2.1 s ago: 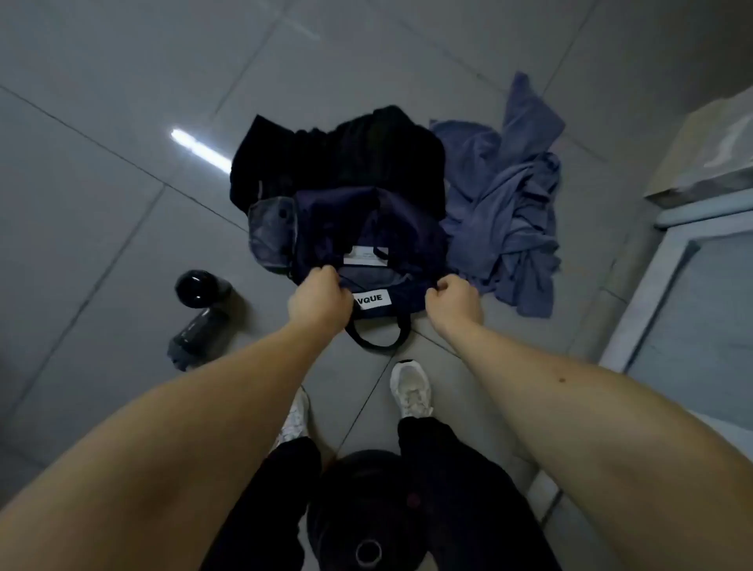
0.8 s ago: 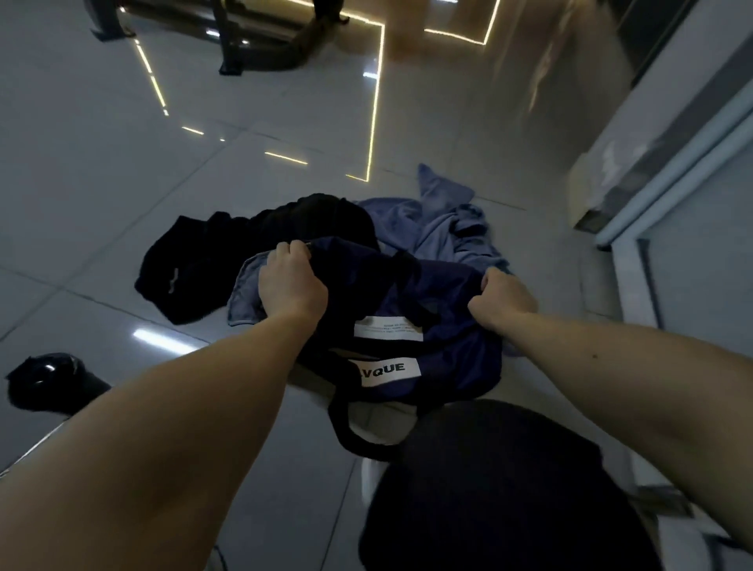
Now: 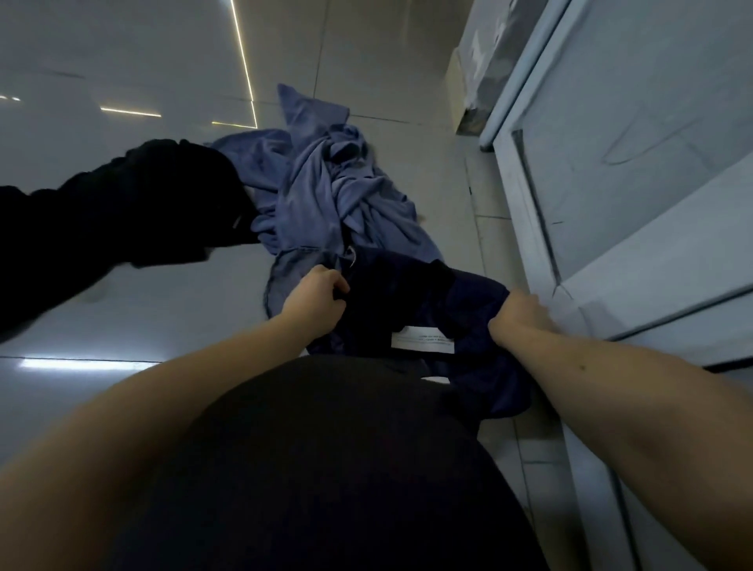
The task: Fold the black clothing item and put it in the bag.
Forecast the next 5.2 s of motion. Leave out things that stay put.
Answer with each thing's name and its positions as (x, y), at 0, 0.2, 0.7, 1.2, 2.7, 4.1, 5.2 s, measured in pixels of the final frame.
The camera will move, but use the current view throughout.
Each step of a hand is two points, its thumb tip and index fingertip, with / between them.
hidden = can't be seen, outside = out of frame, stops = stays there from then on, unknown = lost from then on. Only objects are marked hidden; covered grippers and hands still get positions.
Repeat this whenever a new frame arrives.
navy duffel bag: (406, 318) (396, 300) (311, 332) stops
black T-shirt: (162, 200) (162, 200) (162, 200) (162, 200) (62, 149) (108, 365) (103, 391)
left hand: (341, 299)/(344, 290) (342, 292)/(341, 281) (238, 262)/(236, 250) (90, 288)/(90, 273) outside outside outside
right hand: (497, 322)/(507, 313) (464, 298)/(484, 280) (292, 227)/(308, 211) (151, 246)/(154, 236) outside (36, 237)/(84, 248) (101, 300)/(80, 304)

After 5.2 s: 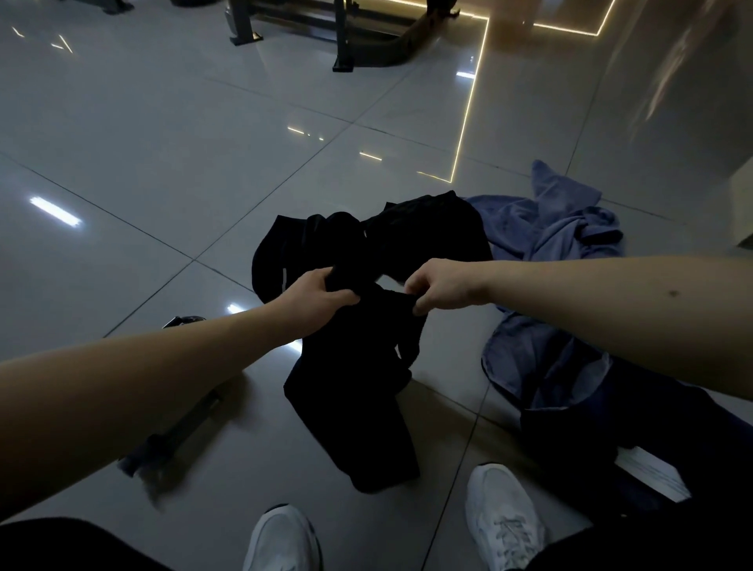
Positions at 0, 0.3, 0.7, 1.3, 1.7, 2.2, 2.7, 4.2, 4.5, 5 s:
black T-shirt: (351, 371) (353, 371) (353, 366) (371, 279) (382, 316) (387, 348) (369, 321) (365, 281) (369, 266) (385, 189)
left hand: (358, 296)/(364, 285) (371, 312)/(366, 291) (354, 295)/(351, 296) (344, 182)/(343, 213) (320, 281)/(290, 275) (362, 289)/(361, 290) (331, 251)/(328, 255) (276, 217)/(259, 223) (265, 210)/(247, 209) outside
right hand: (417, 310)/(405, 308) (395, 275)/(393, 278) (392, 312)/(389, 301) (393, 314)/(387, 298) (401, 286)/(396, 273) (399, 311)/(385, 283) (435, 333)/(434, 324) (522, 200)/(518, 210) (541, 174)/(535, 180) outside

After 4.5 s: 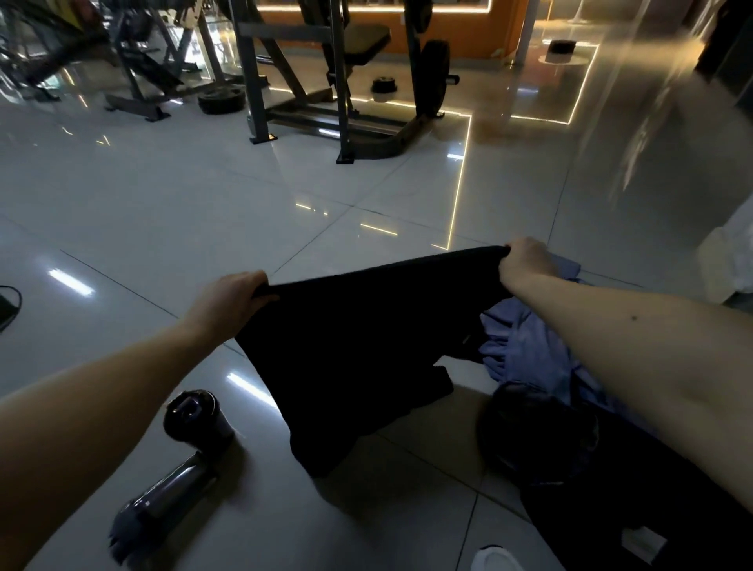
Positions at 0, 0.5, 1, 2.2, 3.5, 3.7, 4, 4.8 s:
black T-shirt: (365, 341) (376, 279) (364, 256) (378, 347) (381, 433) (381, 433) (381, 433) (384, 424)
left hand: (273, 295)/(259, 295) (194, 146)/(195, 146) (185, 108)/(175, 110) (248, 314)/(255, 303) (305, 469)/(308, 470) (300, 460)/(302, 459) (315, 448)/(306, 447) (337, 336)/(337, 331)
right hand: (511, 260)/(507, 264) (557, 137)/(544, 143) (587, 87)/(571, 101) (537, 288)/(559, 294) (465, 465)/(467, 459) (479, 454)/(474, 445) (440, 432)/(451, 431) (435, 358)/(434, 356)

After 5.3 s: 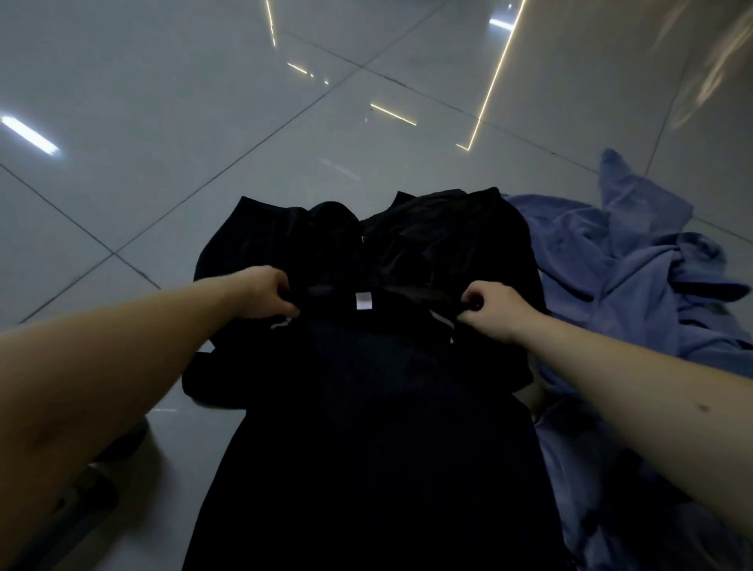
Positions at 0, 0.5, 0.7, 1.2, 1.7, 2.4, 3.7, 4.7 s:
black T-shirt: (374, 424) (366, 421) (364, 433) (363, 458) (359, 472) (365, 378) (358, 368) (376, 511)
left hand: (300, 312)/(287, 295) (291, 275)/(287, 241) (304, 381)/(298, 372) (259, 543)/(265, 494) (203, 478)/(215, 446) (281, 296)/(284, 280) (168, 402)/(195, 347) outside
right hand: (458, 314)/(464, 306) (465, 285)/(474, 279) (443, 345)/(446, 330) (481, 552)/(459, 505) (536, 510)/(525, 501) (475, 326)/(478, 305) (563, 413)/(552, 364) outside

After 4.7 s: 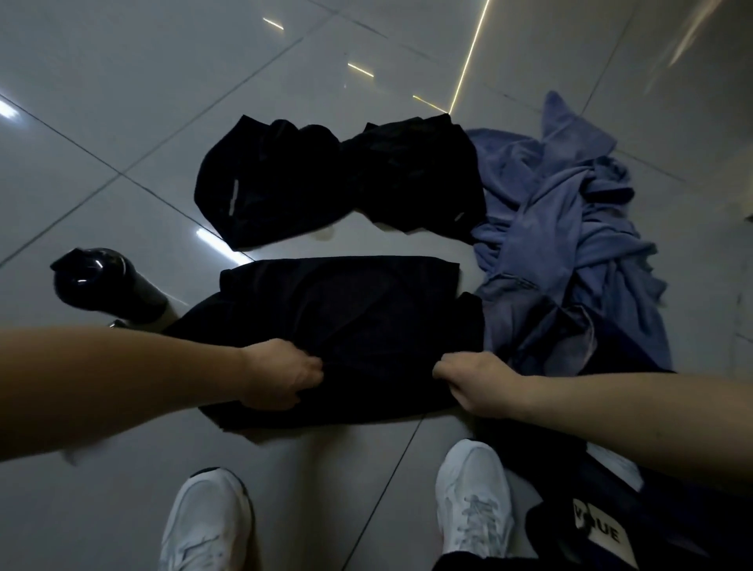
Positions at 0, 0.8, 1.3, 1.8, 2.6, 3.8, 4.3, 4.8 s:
black T-shirt: (347, 341) (339, 340) (383, 352) (364, 349) (342, 323) (353, 337) (278, 343) (258, 333)
left hand: (300, 400)/(308, 385) (390, 334)/(377, 335) (439, 278)/(440, 255) (440, 240)/(440, 238) (432, 347)/(437, 341) (425, 238)/(431, 235) (301, 229)/(324, 235) (238, 256)/(246, 259)
right hand: (454, 384)/(445, 381) (457, 361)/(467, 378) (460, 375)/(463, 379) (443, 380)/(456, 380) (446, 354)/(462, 364) (436, 352)/(442, 343) (348, 343)/(348, 332) (233, 387)/(222, 345)

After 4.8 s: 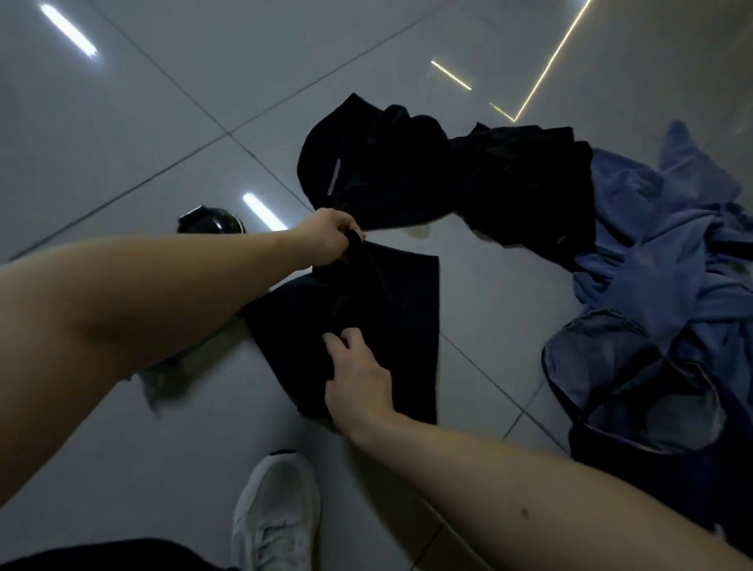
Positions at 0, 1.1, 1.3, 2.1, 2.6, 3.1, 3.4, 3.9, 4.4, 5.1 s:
black T-shirt: (359, 324) (368, 333) (392, 341) (411, 341) (409, 345) (402, 328) (396, 323) (399, 317) (415, 343) (407, 368)
left hand: (349, 241)/(357, 246) (316, 388)/(319, 354) (356, 380)/(370, 368) (355, 407)/(380, 386) (368, 403)/(379, 379) (370, 310)/(366, 310) (378, 322)/(358, 293) (340, 302)/(344, 293) (368, 388)/(380, 377) (337, 370)/(312, 348)
right hand: (331, 376)/(325, 330) (415, 373)/(425, 373) (449, 375)/(462, 376) (482, 399)/(480, 367) (481, 397)/(469, 385) (471, 312)/(477, 334) (446, 304)/(451, 314) (464, 300)/(461, 300) (488, 380)/(478, 364) (394, 408)/(379, 373)

